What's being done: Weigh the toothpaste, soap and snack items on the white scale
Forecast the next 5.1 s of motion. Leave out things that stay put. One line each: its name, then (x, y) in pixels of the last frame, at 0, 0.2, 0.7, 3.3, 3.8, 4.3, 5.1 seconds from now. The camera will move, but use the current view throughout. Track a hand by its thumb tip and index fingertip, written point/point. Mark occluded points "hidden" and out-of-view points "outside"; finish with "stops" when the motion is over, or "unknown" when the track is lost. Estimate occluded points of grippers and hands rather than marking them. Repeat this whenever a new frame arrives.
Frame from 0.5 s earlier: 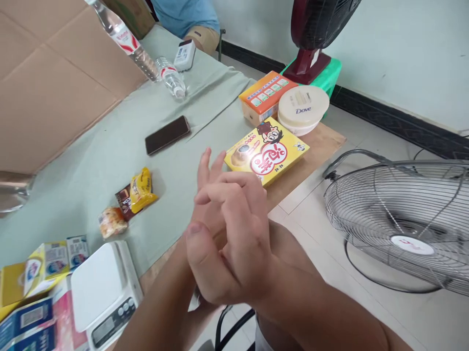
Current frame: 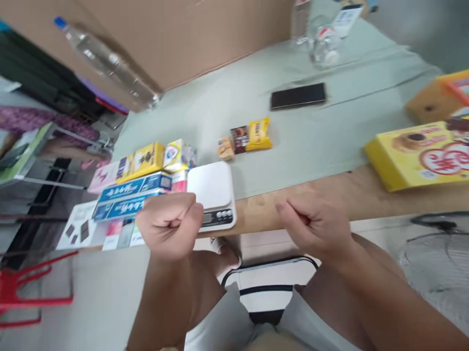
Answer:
white Super Meal box: (79, 226) (79, 226) (79, 226) (202, 179) (340, 101) (356, 99) (378, 109)
yellow cream puff snack box: (425, 156) (425, 156) (425, 156) (425, 156) (425, 156) (425, 156) (412, 162)
right hand: (281, 200)/(315, 231) (237, 218)/(258, 238) (86, 229)/(94, 232) (225, 208)/(236, 169) (376, 168)/(412, 119) (366, 164)/(380, 142) (379, 167)/(389, 148)

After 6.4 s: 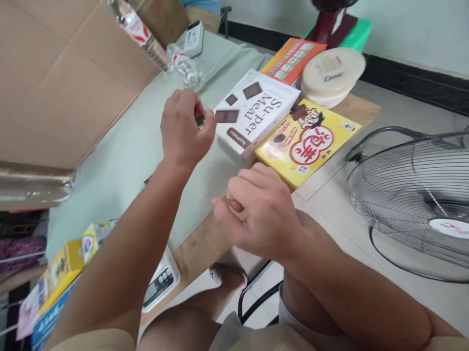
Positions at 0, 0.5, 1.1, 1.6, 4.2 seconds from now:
pink glass cup box: (31, 310) (31, 310) (31, 310) (43, 319) (119, 266)
left hand: (212, 116)/(202, 120) (91, 320)/outside outside outside (121, 302)/(102, 273)
right hand: (220, 193)/(235, 217) (173, 280)/(185, 303) (117, 324)/(109, 349) (28, 343)/(22, 333) (135, 307)/(135, 245)

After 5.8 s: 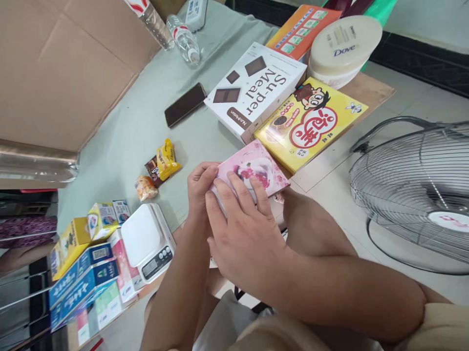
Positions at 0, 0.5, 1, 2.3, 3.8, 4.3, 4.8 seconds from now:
pink glass cup box: (249, 175) (251, 163) (260, 172) stops
yellow COME ON water box: (70, 246) (70, 246) (70, 246) (70, 246) outside (109, 261) (119, 249)
right hand: (211, 221)/(209, 192) (223, 198)/(216, 186) (194, 220)/(195, 212) (102, 299)/(105, 309) outside (111, 282)/(111, 268) (143, 278)/(109, 250)

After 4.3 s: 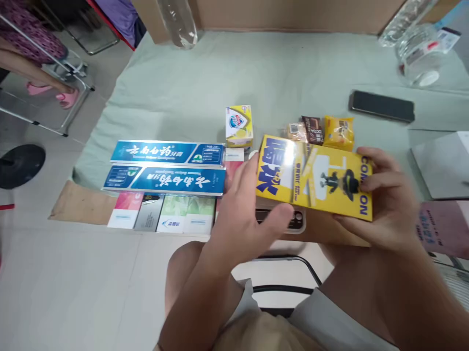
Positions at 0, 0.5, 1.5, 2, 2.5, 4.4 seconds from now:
yellow COME ON water box: (315, 178) (291, 172) (402, 113) (383, 140) (389, 148) (418, 154)
left hand: (290, 196)/(268, 155) (279, 177)/(260, 159) (461, 66)/(426, 76) (423, 104)/(419, 108) (435, 111)/(427, 121) unknown
right hand: (333, 206)/(355, 195) (326, 224)/(363, 176) outside (464, 231)/(443, 218) (461, 230)/(441, 221) (241, 152)/(234, 127)

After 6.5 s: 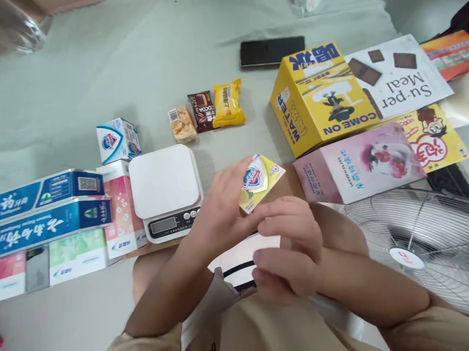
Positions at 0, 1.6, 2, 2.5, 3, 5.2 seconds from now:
yellow Safeguard soap box: (259, 181) (294, 184) (281, 194) stops
white and blue Safeguard soap box: (118, 140) (118, 140) (118, 140) (118, 140) (107, 129) hidden
left hand: (260, 202)/(257, 162) (284, 205)/(288, 179) (207, 213)/(208, 202) outside/(77, 165) outside/(77, 171) unknown
right hand: (248, 258)/(243, 255) (258, 241)/(239, 239) (228, 242)/(213, 255) (129, 161)/(101, 139) (103, 160)/(97, 121) unknown

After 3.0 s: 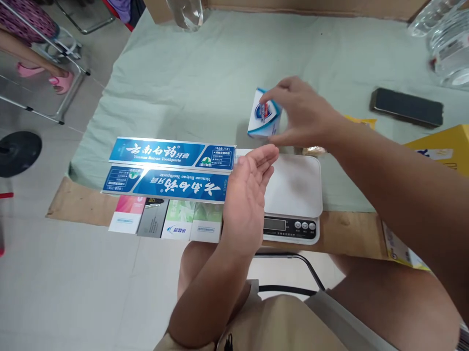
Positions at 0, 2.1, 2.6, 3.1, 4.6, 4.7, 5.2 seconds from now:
white and blue Safeguard soap box: (264, 114) hidden hidden (447, 240) stops
blue Yunnan Baiyao toothpaste box: (167, 183) (167, 183) (167, 183) (167, 183) (175, 191) (180, 189) (420, 289)

